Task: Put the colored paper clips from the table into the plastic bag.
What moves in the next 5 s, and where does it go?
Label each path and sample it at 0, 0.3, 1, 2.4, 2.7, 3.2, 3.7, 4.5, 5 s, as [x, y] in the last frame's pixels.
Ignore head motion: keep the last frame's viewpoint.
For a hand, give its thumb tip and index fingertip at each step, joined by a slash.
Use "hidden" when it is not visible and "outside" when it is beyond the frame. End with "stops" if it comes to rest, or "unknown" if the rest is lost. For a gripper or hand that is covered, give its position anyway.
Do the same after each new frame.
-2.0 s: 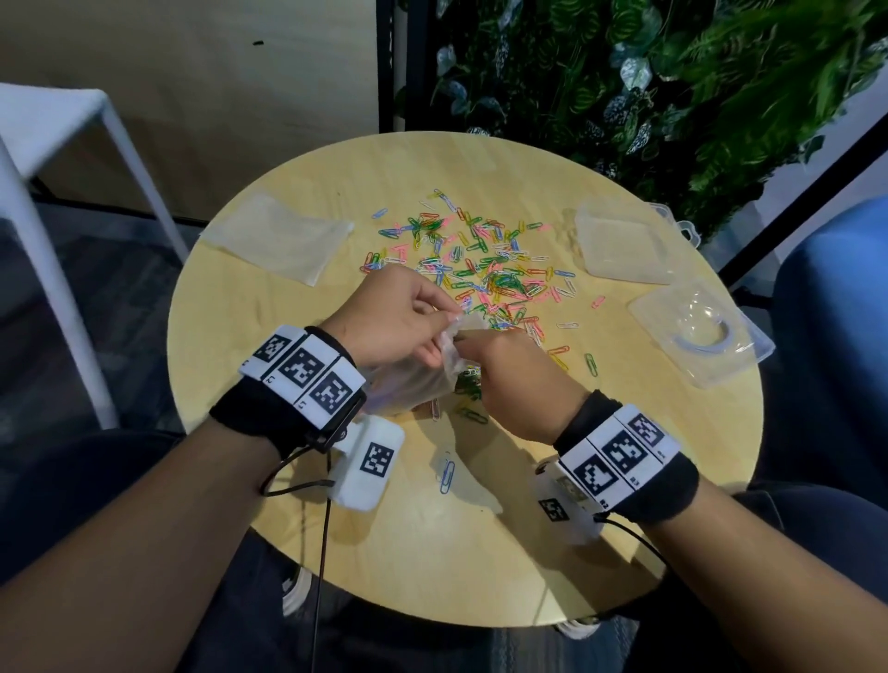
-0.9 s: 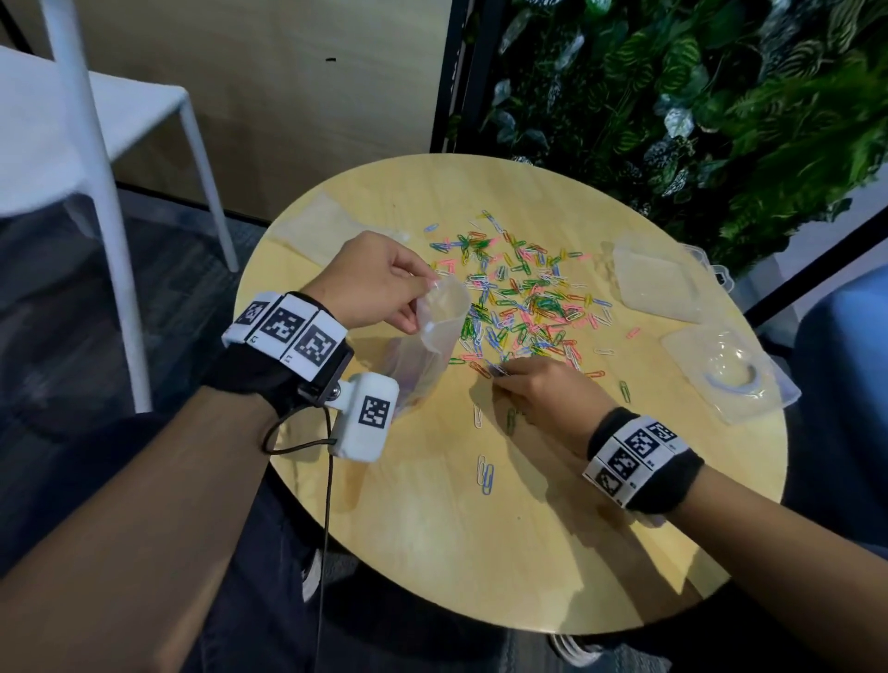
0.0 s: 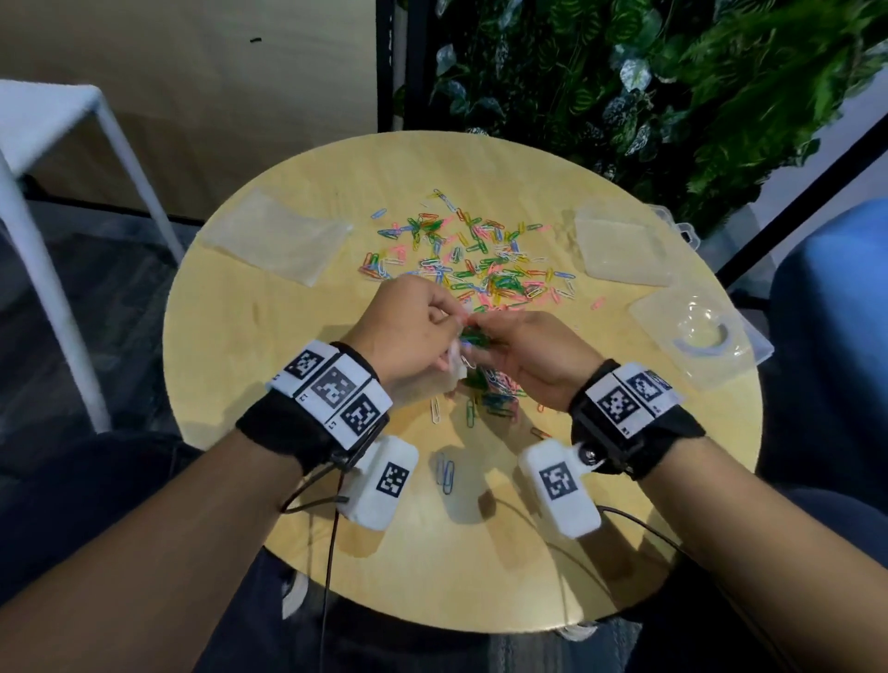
clear plastic bag: [433, 375] [431, 376] [399, 343] [398, 351] [403, 361] [411, 366] [398, 344] [368, 330] [410, 328]
colored paper clips: [486, 289] [486, 285] [484, 295] [481, 302] [460, 288] [455, 272] [451, 276] [481, 294] [493, 301]
left hand: [457, 315]/[466, 319] [462, 320]/[466, 322] [405, 288]/[412, 289] [416, 297]/[424, 293] [420, 300]/[433, 302] [426, 303]/[439, 307] [388, 290]/[401, 289] [368, 276]/[382, 278] [410, 266]/[411, 268]
right hand: [476, 322]/[456, 330] [469, 352]/[457, 337] [494, 334]/[469, 313] [510, 304]/[502, 295] [444, 318]/[438, 324] [450, 330]/[449, 353] [470, 335]/[432, 337] [523, 393]/[499, 378] [527, 308]/[519, 290]

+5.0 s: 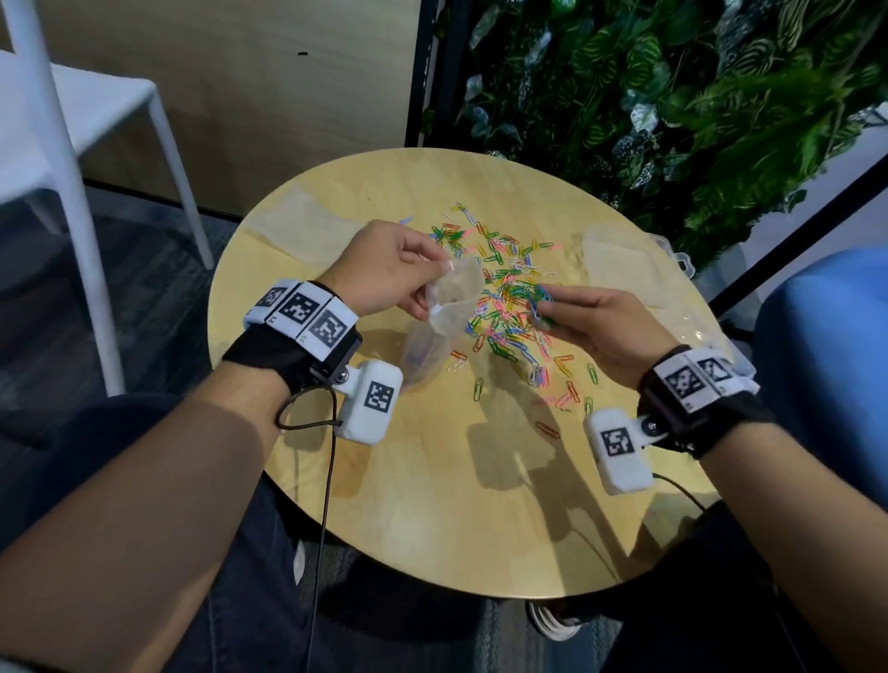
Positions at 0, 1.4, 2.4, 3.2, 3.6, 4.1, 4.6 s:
clear plastic bag: [440, 319] [445, 331] [446, 334] [442, 329] [430, 322] [421, 321] [431, 326]
colored paper clips: [513, 303] [510, 304] [506, 289] [499, 292] [506, 291] [500, 277] [494, 272]
left hand: [447, 265]/[445, 267] [458, 276]/[461, 281] [463, 285]/[463, 291] [458, 274]/[459, 280] [433, 264]/[438, 269] [426, 264]/[430, 272] [442, 273]/[445, 280]
right hand: [544, 310]/[537, 295] [501, 425]/[555, 389] [528, 323]/[522, 319] [505, 264]/[503, 254] [548, 382]/[571, 377] [487, 337]/[482, 329] [503, 300]/[496, 296]

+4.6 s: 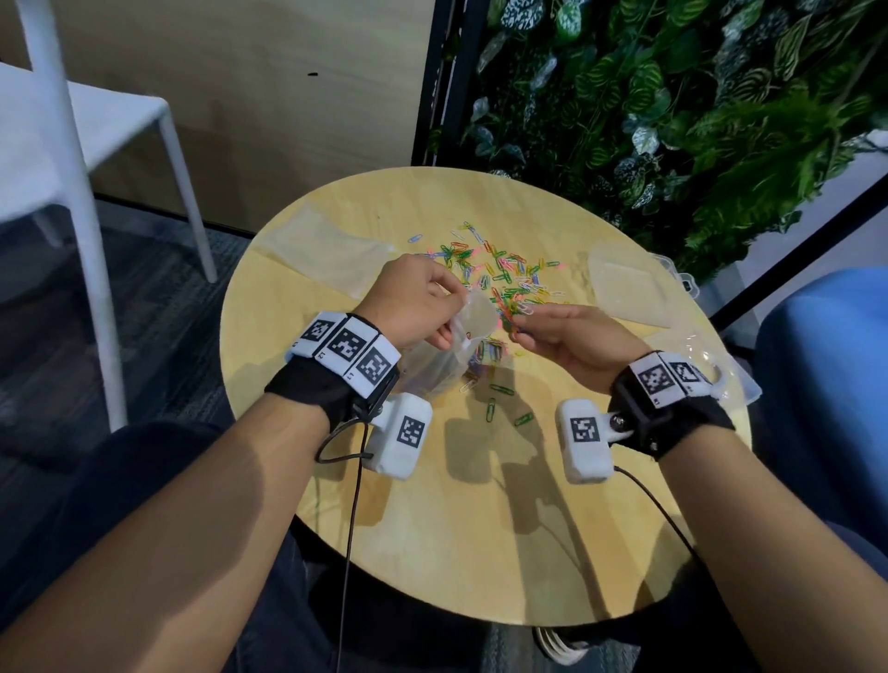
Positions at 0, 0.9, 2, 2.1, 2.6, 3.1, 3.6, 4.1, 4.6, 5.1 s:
clear plastic bag: [447, 348] [446, 369] [380, 342] [387, 342] [428, 343] [418, 365] [403, 343] [399, 336] [406, 338] [383, 357]
colored paper clips: [509, 294] [492, 281] [487, 298] [489, 299] [485, 288] [504, 279] [489, 298] [493, 291] [472, 295] [449, 288]
left hand: [459, 295]/[461, 302] [470, 303]/[472, 307] [403, 287]/[403, 297] [410, 290]/[411, 300] [438, 305]/[446, 320] [443, 310]/[451, 323] [395, 287]/[409, 298] [395, 279]/[411, 292] [400, 284]/[417, 297] [401, 283]/[408, 292]
right hand: [518, 323]/[511, 318] [486, 338]/[474, 321] [471, 350]/[465, 346] [484, 351]/[474, 357] [482, 305]/[475, 302] [458, 339]/[452, 355] [439, 405]/[497, 347] [446, 345]/[439, 336] [485, 291]/[476, 283] [418, 322]/[410, 304]

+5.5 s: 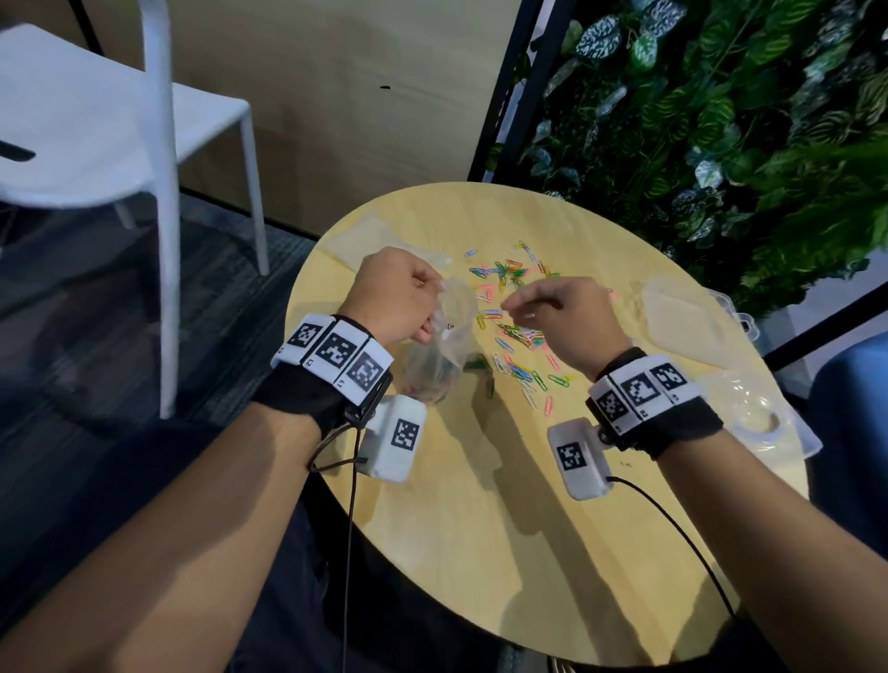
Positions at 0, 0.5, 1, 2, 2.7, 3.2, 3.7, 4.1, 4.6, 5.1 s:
clear plastic bag: [438, 346] [439, 345] [456, 349] [435, 354] [404, 312] [433, 333] [432, 350] [424, 334] [424, 330] [432, 333]
colored paper clips: [516, 319] [549, 315] [555, 317] [502, 294] [548, 300] [536, 316] [519, 292] [534, 335] [553, 312] [557, 307]
left hand: [431, 283]/[443, 293] [425, 287]/[439, 296] [457, 299]/[467, 311] [444, 291]/[464, 296] [394, 268]/[415, 273] [431, 295]/[450, 301] [449, 291]/[463, 299] [423, 281]/[440, 286] [418, 279]/[439, 284] [435, 285]/[450, 290]
right hand: [542, 309]/[504, 308] [537, 395]/[519, 361] [568, 384]/[564, 375] [480, 310]/[465, 307] [496, 329]/[483, 319] [535, 322]/[528, 323] [478, 319]/[464, 312] [472, 285]/[467, 287] [496, 385]/[483, 347] [569, 363]/[555, 364]

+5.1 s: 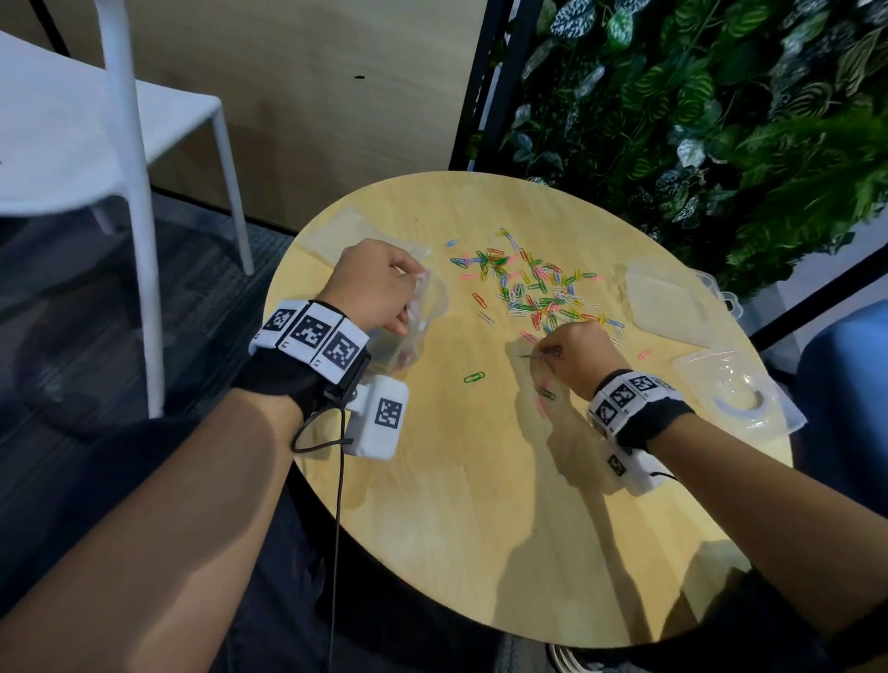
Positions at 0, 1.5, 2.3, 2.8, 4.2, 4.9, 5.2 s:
clear plastic bag: [409, 326] [437, 341] [444, 340] [444, 347] [429, 331] [445, 334] [469, 341]
left hand: [409, 277]/[425, 281] [443, 288]/[462, 291] [447, 290]/[467, 293] [455, 296]/[472, 299] [429, 280]/[444, 282] [455, 288]/[465, 295] [475, 300]/[489, 308]
right hand: [552, 350]/[538, 351] [534, 377]/[558, 339] [539, 347]/[540, 348] [508, 296]/[503, 296] [513, 390]/[506, 345] [580, 327]/[571, 323] [581, 282]/[572, 276]

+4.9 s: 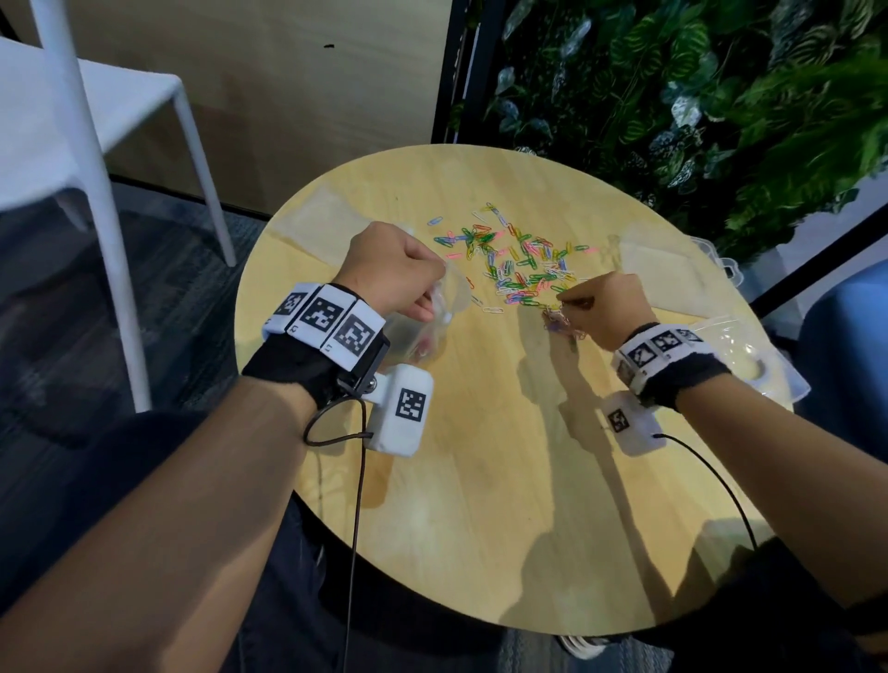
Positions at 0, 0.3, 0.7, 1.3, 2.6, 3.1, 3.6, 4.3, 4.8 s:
clear plastic bag: [426, 319] [452, 325] [462, 344] [470, 344] [447, 316] [451, 318] [453, 342] [399, 302] [401, 283]
colored paper clips: [524, 271] [528, 269] [513, 268] [507, 251] [514, 254] [520, 266] [504, 247] [495, 256] [507, 280]
left hand: [434, 269]/[445, 275] [456, 280]/[472, 288] [476, 274]/[489, 281] [489, 288]/[496, 296] [442, 256]/[457, 260] [441, 274]/[461, 287] [465, 277]/[476, 288] [389, 241]/[407, 248] [396, 232]/[407, 241]
right hand: [572, 304]/[563, 299] [569, 255]/[560, 249] [504, 277]/[490, 284] [504, 317]/[492, 317] [507, 299]/[517, 266] [551, 287]/[550, 289] [489, 299]/[473, 291] [498, 212]/[498, 202] [435, 229]/[435, 215]

